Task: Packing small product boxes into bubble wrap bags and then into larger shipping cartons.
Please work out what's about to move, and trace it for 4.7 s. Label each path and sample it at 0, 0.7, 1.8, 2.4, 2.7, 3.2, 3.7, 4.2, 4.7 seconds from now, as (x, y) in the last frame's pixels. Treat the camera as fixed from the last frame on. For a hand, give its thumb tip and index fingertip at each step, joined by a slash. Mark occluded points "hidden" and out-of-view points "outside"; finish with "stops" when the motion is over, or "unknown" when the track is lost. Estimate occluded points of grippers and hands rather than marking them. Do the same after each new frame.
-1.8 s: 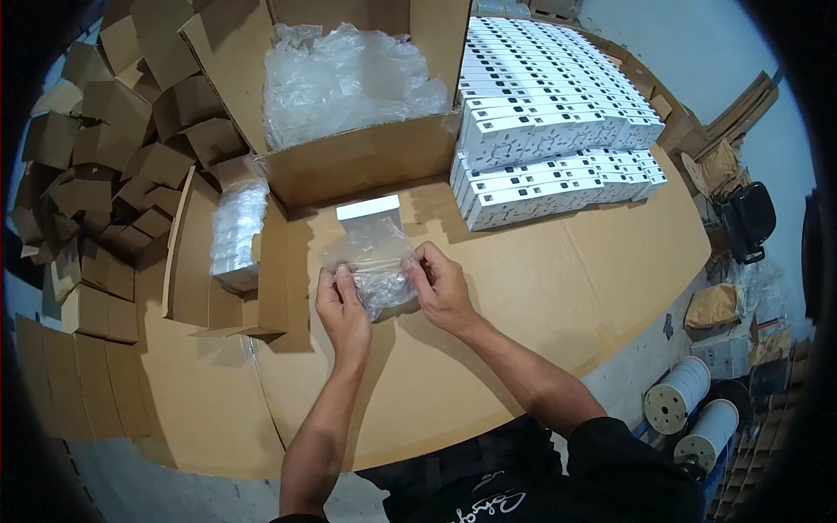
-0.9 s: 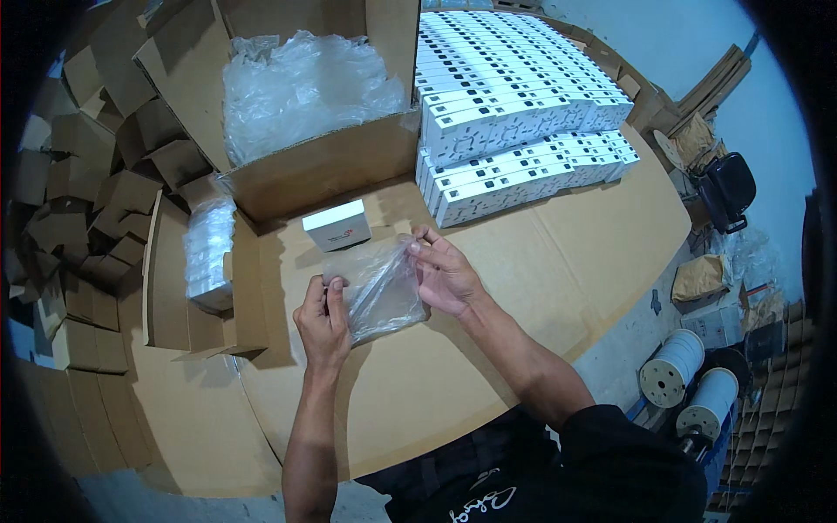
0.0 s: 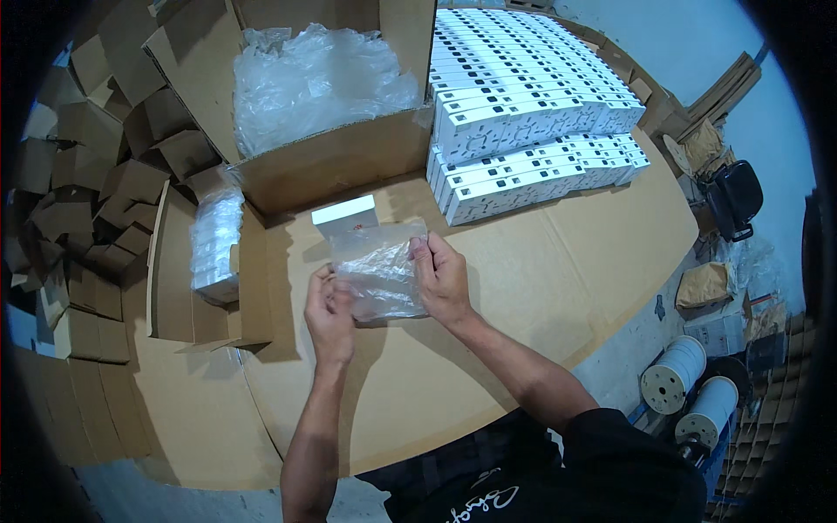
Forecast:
clear plastic bag: (379, 272) (366, 285) (373, 284) (371, 286) (368, 287) (369, 279) (369, 280) (380, 283) (375, 270)
left hand: (332, 272)/(345, 278) (333, 271)/(351, 275) (390, 299)/(374, 279) (386, 298)/(372, 279) (383, 291)/(366, 275) (381, 291)/(362, 271) (391, 296)/(362, 270) stops
right hand: (415, 240)/(417, 256) (390, 265)/(401, 275) (398, 270)/(390, 243) (395, 271)/(397, 258) (393, 266)/(393, 259) (387, 272)/(387, 261) (384, 257)/(380, 248) (384, 256)/(377, 252) (387, 194)/(365, 169)

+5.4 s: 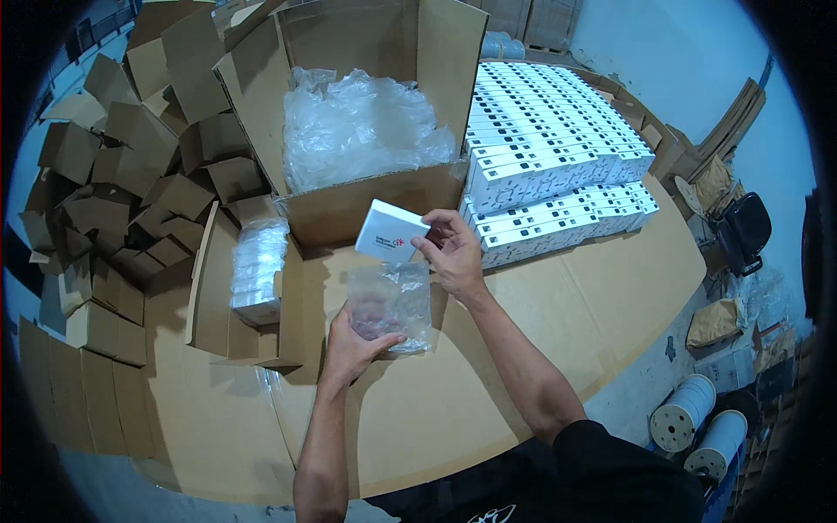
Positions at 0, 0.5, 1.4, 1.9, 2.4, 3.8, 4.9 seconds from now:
small white product box with red logo: (391, 233) (392, 227) (390, 255) (386, 287) (380, 287) (384, 306) (385, 305)
left hand: (404, 338)/(381, 301) (403, 337)/(379, 301) (396, 327)/(371, 297) (388, 310)/(377, 297) (371, 296)/(366, 289) (357, 291)/(353, 304) (376, 312)/(368, 292)
right hand: (412, 243)/(421, 219) (423, 237)/(438, 222) (420, 244)/(429, 234) (404, 266)/(411, 254) (398, 284)/(393, 276) (399, 284)/(405, 280) (403, 300)/(398, 288)

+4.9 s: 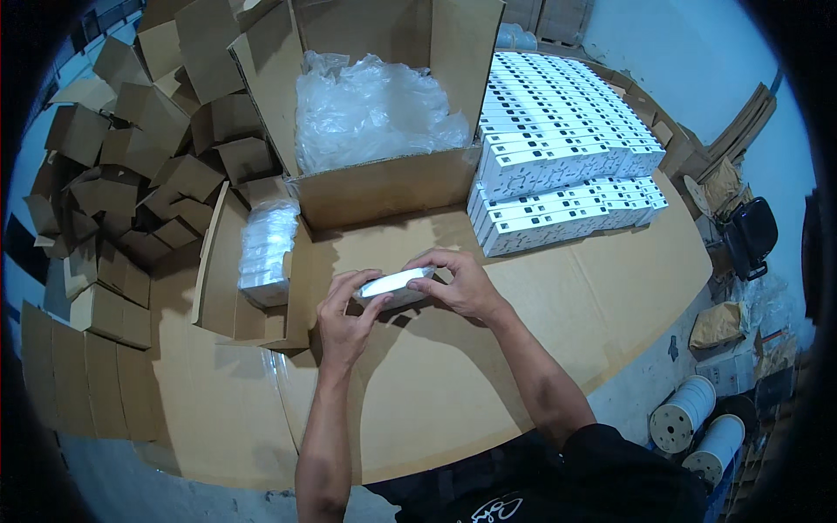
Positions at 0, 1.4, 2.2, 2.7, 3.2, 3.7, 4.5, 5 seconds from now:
clear plastic bag: (395, 288) (248, 267) (256, 292) (261, 291) stops
small white product box with red logo: (395, 288) (250, 272) (256, 296) (261, 296) stops
small white product box with red logo: hidden hidden hidden hidden (674, 210) (671, 209) (655, 215) (659, 239)
left hand: (385, 295)/(378, 275) (402, 412)/(378, 382) (398, 413)/(378, 385) (384, 407)/(369, 374) (378, 334)/(372, 305) (389, 289)/(376, 263) (393, 283)/(382, 257) (383, 286)/(382, 264)
right hand: (412, 284)/(408, 271) (297, 255)/(298, 234) (286, 290)/(278, 280) (284, 305)/(274, 283) (477, 306)/(474, 287) (647, 230)/(651, 213) (654, 221)/(658, 205) (660, 245)/(661, 233)

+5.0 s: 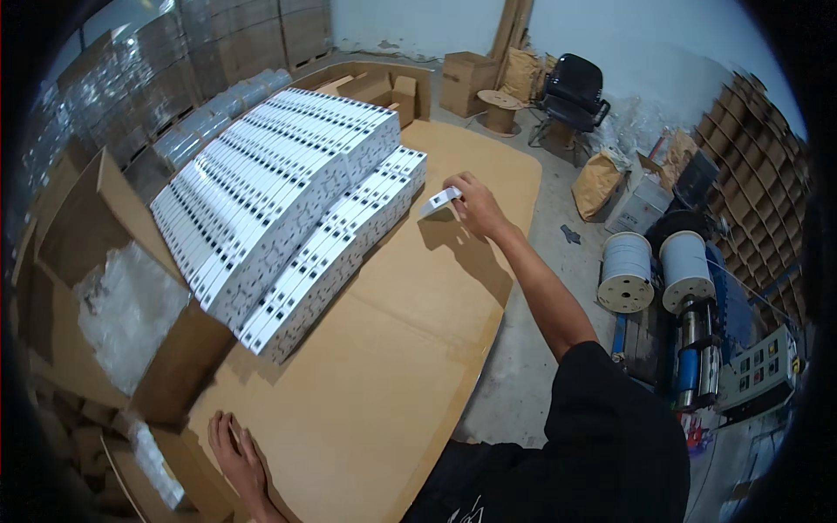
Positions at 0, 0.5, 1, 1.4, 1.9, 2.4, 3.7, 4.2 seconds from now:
small white product box with red logo: (439, 204) (293, 376) (208, 430) (209, 402) (215, 405) (208, 412) stops
clear plastic bag: hidden hidden hidden hidden hidden hidden (89, 252) (237, 442)
left hand: (240, 433)/(228, 417) (256, 429)/(249, 419) (212, 432)/(214, 418) (222, 413)/(199, 401) (230, 416)/(205, 405) (194, 429)/(175, 422) (78, 255)/(80, 255) (228, 446)/(222, 443)
right hand: (455, 200)/(446, 189) (328, 346)/(311, 336) (245, 414)/(226, 404) (245, 385)/(237, 374) (248, 390)/(238, 372) (278, 405)/(259, 382) (276, 402)/(263, 389) (275, 419)/(272, 403)

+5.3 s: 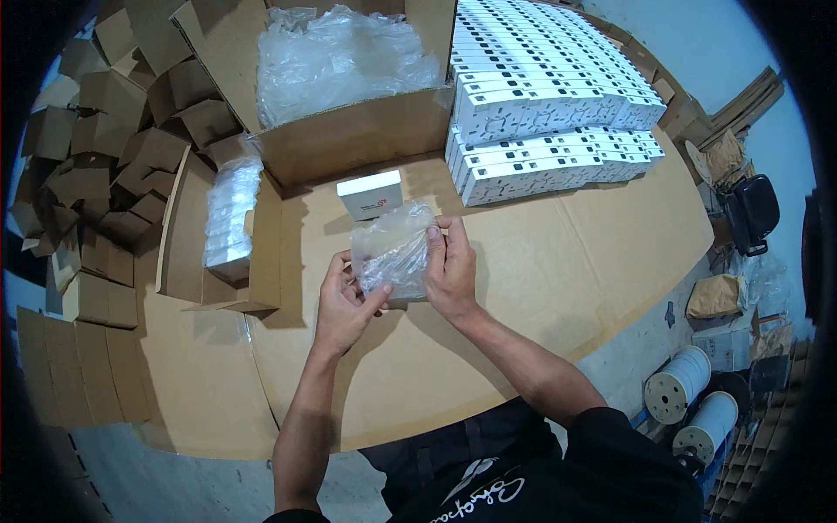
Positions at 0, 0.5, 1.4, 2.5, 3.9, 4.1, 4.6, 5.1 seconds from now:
clear plastic bag: (392, 255) (393, 253) (371, 264) (384, 263) (359, 261) (368, 263) (375, 251) (367, 250)
left hand: (388, 287)/(368, 257) (346, 276)/(339, 250) (342, 258)/(345, 258) (344, 259)/(339, 251) (384, 273)/(365, 250) (391, 274)/(369, 248) (383, 276)/(361, 244) (376, 272)/(358, 238)
right hand: (433, 228)/(430, 229) (434, 227)/(433, 225) (403, 249)/(411, 241) (411, 242)/(412, 251) (361, 249)/(370, 241) (361, 247)/(362, 243) (408, 172)/(393, 153) (396, 198)/(388, 171)

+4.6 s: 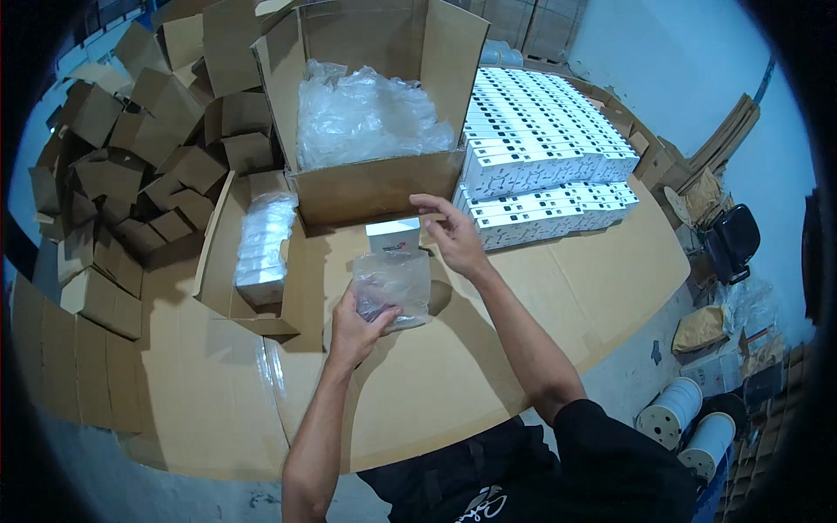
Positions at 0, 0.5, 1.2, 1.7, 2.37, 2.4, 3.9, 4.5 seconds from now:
small white product box with red logo: (394, 238) (392, 236) (388, 226) (387, 250) (368, 255) (370, 256) (387, 283) (386, 281)
clear plastic bag: (391, 288) (384, 286) (376, 290) (379, 290) (369, 274) (371, 274) (385, 280) (381, 277)
left hand: (397, 310)/(378, 282) (391, 306)/(376, 276) (383, 306)/(365, 274) (382, 305)/(364, 278) (353, 272)/(353, 269) (354, 273)/(355, 269) (366, 278)/(366, 276) (360, 273)/(344, 267)
right hand: (424, 220)/(412, 203) (410, 242)/(405, 219) (412, 230)/(423, 221) (412, 240)/(418, 234) (400, 268)/(399, 259) (397, 270)/(396, 262) (407, 274)/(402, 269) (413, 280)/(408, 252)

